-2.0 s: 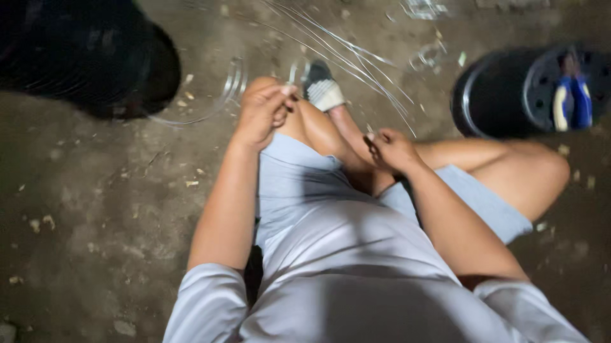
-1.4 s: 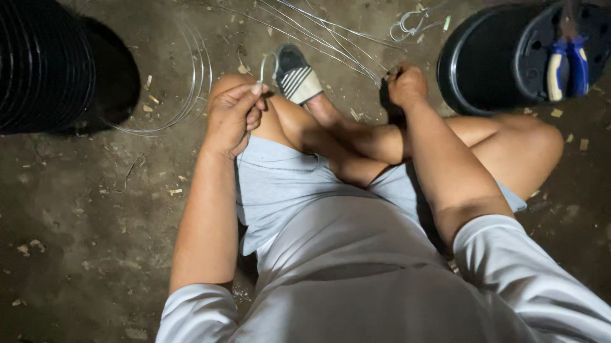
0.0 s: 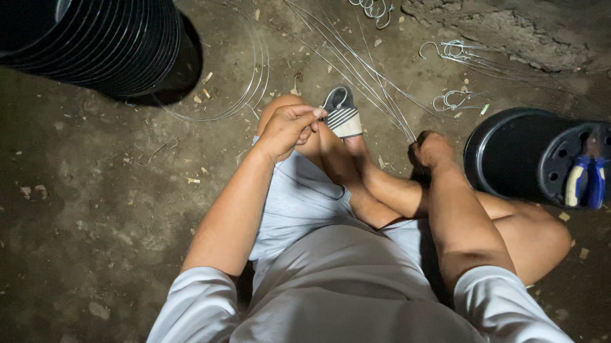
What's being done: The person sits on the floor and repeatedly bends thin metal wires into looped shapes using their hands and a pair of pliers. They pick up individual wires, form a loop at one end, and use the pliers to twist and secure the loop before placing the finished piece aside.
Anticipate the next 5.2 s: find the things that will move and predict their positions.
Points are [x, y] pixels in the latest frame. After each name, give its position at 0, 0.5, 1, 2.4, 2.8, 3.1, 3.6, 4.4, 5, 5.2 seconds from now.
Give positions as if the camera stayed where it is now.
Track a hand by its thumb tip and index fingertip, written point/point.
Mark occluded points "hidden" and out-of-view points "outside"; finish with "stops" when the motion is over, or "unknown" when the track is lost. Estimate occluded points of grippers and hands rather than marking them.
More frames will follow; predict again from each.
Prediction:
curved metal hook: [336, 96] [337, 92] [332, 99] [413, 117] [421, 140] [424, 136] [421, 147] [421, 134] [431, 149] [435, 136]
bundle of thin straight wires: [367, 84] hidden hidden [352, 168] [350, 156] [357, 160] [376, 191] [389, 173] [399, 169] [401, 161]
left hand: [317, 113]/[325, 115] [319, 111]/[326, 112] [326, 115]/[333, 114] [368, 156]/[368, 136] [373, 167]/[377, 147] [372, 164]/[377, 146] [371, 169]/[378, 152] [373, 153]/[381, 137] [388, 163]/[397, 144] [390, 156]/[396, 135]
right hand: [413, 147]/[423, 138] [437, 157]/[431, 150] [504, 136]/[508, 123] [397, 188]/[397, 180] [385, 177]/[387, 173] [394, 182]/[391, 163] [382, 176]/[383, 166] [400, 161]/[398, 149] [405, 160]/[406, 148] [406, 156]/[404, 142]

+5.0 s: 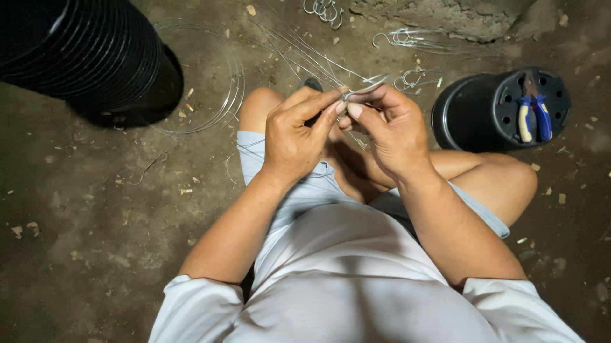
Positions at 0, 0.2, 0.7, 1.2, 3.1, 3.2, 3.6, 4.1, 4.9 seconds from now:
curved metal hook: [368, 87] [366, 71] [390, 70] [470, 50] hidden hidden hidden hidden hidden
bundle of thin straight wires: [340, 95] [340, 88] [354, 60] [435, 30] [459, 76] [465, 76] [458, 103] [399, 109] [367, 112]
left hand: [338, 107]/[341, 89] [337, 98]/[337, 79] [355, 95]/[359, 74] [417, 80]/[429, 52] [443, 86]/[450, 97] [446, 88]/[452, 99] [437, 117]/[441, 132] [391, 111]/[400, 119] [369, 94]/[378, 98]
right hand: [356, 109]/[354, 100] [356, 107]/[352, 97] [374, 88]/[379, 75] [442, 69]/[454, 37] unknown

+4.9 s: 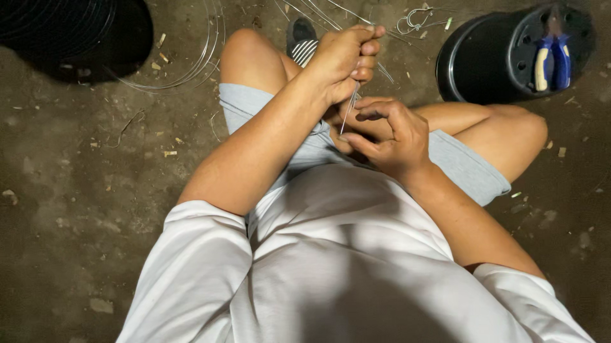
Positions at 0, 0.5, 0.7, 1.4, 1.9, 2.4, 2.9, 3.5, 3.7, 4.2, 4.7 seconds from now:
curved metal hook: hidden hidden hidden hidden hidden hidden outside outside outside outside [417, 4]
bundle of thin straight wires: [367, 52] [368, 65] [366, 71] [375, 41] [430, 45] [433, 33] [453, 14] outside outside [432, 3] [403, 25]
left hand: [370, 30]/[380, 34] [375, 34]/[385, 38] [375, 37]/[385, 40] [373, 53]/[380, 60] [349, 121]/[351, 126] [301, 132]/[304, 133] [293, 138]/[293, 121] [431, 24]/[417, 26] [418, 25]/[404, 33] [397, 35]/[403, 25] [396, 40]/[402, 40]
right hand: [341, 134]/[366, 110] [351, 126]/[366, 102] [355, 123]/[366, 103] [379, 107]/[379, 94] outside outside outside [458, 5]/[432, 2] [443, 10]/[419, 4] [422, 20]/[402, 22] [405, 42]/[393, 29]

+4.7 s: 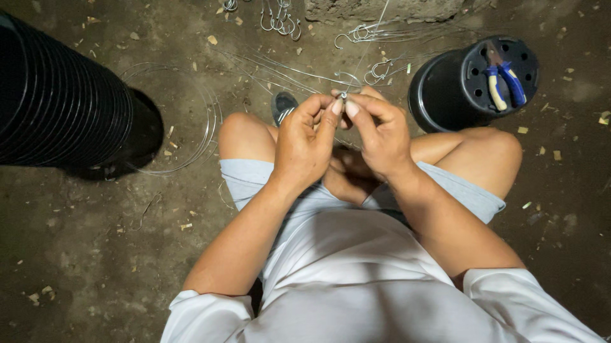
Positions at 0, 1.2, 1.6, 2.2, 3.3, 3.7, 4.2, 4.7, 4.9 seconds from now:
curved metal hook: [349, 79] [342, 115] [341, 120] hidden hidden [364, 129] [386, 122] [389, 127] [390, 127]
bundle of thin straight wires: [344, 95] [302, 161] [304, 164] [325, 151] [328, 104] [340, 137] [335, 145] [337, 152] [338, 153]
left hand: [339, 108]/[346, 106] [343, 136]/[344, 124] [344, 140]/[345, 128] [342, 141]/[345, 139] [340, 135]/[335, 124] [345, 143]/[348, 136] [351, 147]/[359, 148] [353, 152]/[366, 151] [353, 152]/[366, 152]
right hand: [349, 106]/[338, 98] [367, 124]/[369, 116] [368, 133]/[376, 127] [347, 143]/[355, 128] [358, 133]/[363, 131] [368, 127]/[371, 130] [377, 117]/[374, 131] [377, 121]/[373, 136] [378, 121]/[375, 138]

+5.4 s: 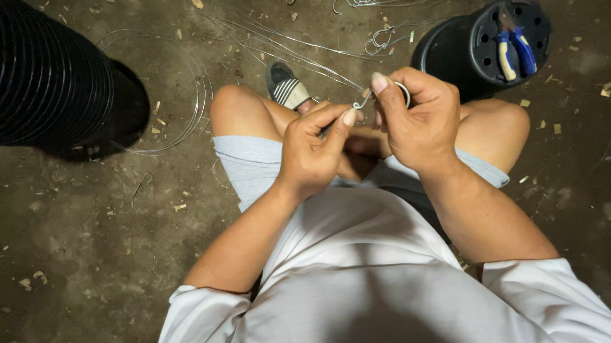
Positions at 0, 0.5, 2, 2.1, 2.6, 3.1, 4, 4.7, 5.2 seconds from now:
curved metal hook: [392, 86] [362, 78] [357, 118] [359, 122] [381, 122] [353, 84] [355, 82] [366, 114] [365, 105]
bundle of thin straight wires: [332, 124] [330, 105] [224, 154] [226, 150] [341, 142] [329, 124] [328, 116] [340, 129] [335, 137]
left hand: [351, 116]/[357, 116] [333, 104]/[341, 104] [340, 128]/[335, 128] [341, 132]/[339, 130] [348, 145]/[355, 140] [331, 122]/[339, 127] [332, 118]/[334, 115] [344, 139]/[345, 132] [337, 141]/[339, 132]
right hand: [377, 82]/[373, 102] [353, 113]/[342, 98] [368, 118]/[367, 108] [365, 118]/[373, 110] [368, 110]/[368, 111] [355, 131]/[344, 132] [369, 130]/[372, 121] [364, 97]/[360, 88] [358, 110]/[350, 110]

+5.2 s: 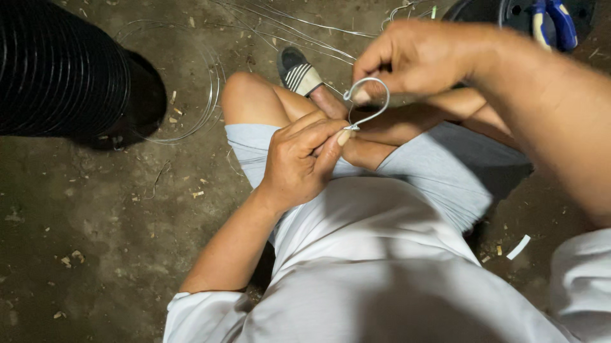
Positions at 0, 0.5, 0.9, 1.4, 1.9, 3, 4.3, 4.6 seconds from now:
curved metal hook: [372, 95] [364, 80] [363, 112] [375, 108] [364, 92] [374, 125] [420, 122] [353, 128]
bundle of thin straight wires: [342, 130] [336, 118] [342, 122] [346, 133] [223, 167] [343, 136] [343, 48] [307, 79]
left hand: [343, 136]/[345, 126] [338, 121]/[338, 112] [345, 131]/[348, 117] [347, 140]/[349, 128] [337, 130]/[339, 115] [347, 138]/[350, 141] [391, 134]/[380, 99] [350, 121]/[355, 110]
right hand: [367, 99]/[359, 100] [379, 154]/[372, 151] [372, 106]/[379, 94] [351, 87]/[358, 81] [375, 111]/[367, 109] [382, 126]/[369, 122] [416, 109]/[413, 96] [356, 129]/[353, 116]

